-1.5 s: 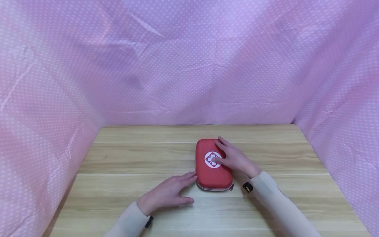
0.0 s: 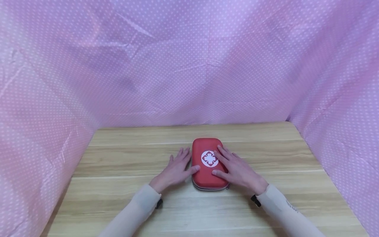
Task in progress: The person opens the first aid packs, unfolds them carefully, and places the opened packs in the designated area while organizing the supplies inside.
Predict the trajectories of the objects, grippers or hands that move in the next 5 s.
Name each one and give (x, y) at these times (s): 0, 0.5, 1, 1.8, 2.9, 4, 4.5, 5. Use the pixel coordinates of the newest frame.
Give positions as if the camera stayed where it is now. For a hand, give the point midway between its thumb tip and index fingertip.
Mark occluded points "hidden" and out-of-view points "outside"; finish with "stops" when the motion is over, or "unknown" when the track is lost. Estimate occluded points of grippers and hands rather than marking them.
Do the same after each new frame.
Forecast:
red first aid case: (209, 164) (211, 163) (210, 161) (212, 162) (220, 163) (228, 164) (227, 164) (224, 166)
left hand: (194, 160) (194, 152) (197, 148) (200, 146) (195, 161) (195, 162) (193, 161) (189, 162)
right hand: (213, 164) (215, 163) (211, 165) (212, 166) (239, 163) (262, 160) (260, 163) (256, 167)

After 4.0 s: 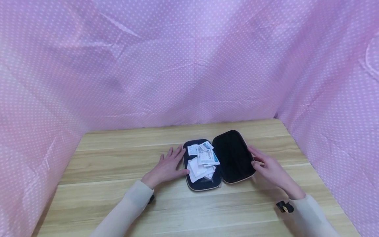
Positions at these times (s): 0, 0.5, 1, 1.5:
right hand: (250, 157) (249, 160) (245, 164) (241, 154)

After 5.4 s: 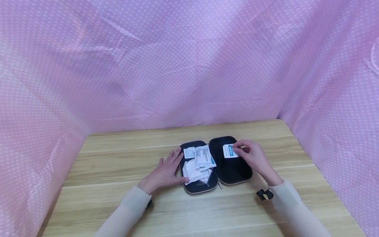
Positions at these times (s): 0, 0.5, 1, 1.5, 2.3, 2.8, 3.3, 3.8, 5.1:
small white and blue wipe packet: (230, 151) (240, 159) (246, 166) (245, 168) (238, 172) (234, 174) (232, 175) stops
right hand: (233, 149) (244, 158) (251, 164) (249, 167) (241, 171) (239, 171) (237, 172) (236, 170) (213, 149)

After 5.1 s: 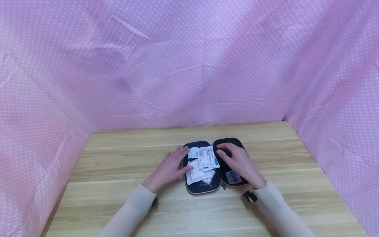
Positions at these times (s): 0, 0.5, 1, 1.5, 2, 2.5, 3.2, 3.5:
long white printed sachet: (207, 157) (207, 157) (208, 157) (212, 155) (221, 151) (232, 149) (243, 150) (243, 152)
right hand: (217, 150) (210, 153) (209, 155) (215, 152) (224, 149) (238, 147) (249, 149) (249, 150)

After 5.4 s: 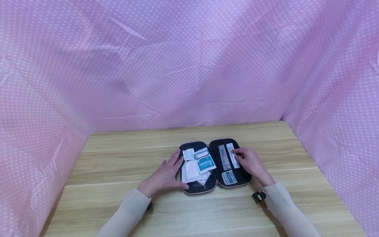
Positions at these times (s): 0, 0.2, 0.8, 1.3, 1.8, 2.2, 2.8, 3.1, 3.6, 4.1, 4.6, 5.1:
long white printed sachet: (229, 157) (227, 157) (221, 157) (220, 156) (217, 154) stops
teal and white sachet: (205, 161) (205, 161) (205, 161) (205, 161) (205, 161) (205, 161) (204, 161) (204, 161) (205, 161) (211, 156) (222, 152) (233, 151)
right hand: (234, 155) (232, 153) (229, 154) (228, 153) (230, 149) (220, 152) (207, 158) (207, 159) (208, 158) (215, 155) (228, 150) (238, 150)

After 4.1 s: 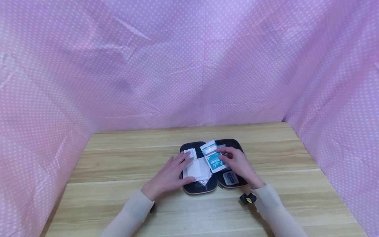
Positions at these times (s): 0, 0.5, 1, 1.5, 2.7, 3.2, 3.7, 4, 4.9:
teal and white sachet: (214, 157) (225, 152) (235, 152) (240, 151) (238, 156) (233, 157) (229, 157) (227, 157) (223, 158)
right hand: (218, 155) (230, 150) (240, 150) (246, 150) (243, 154) (239, 155) (236, 155) (234, 155) (233, 156)

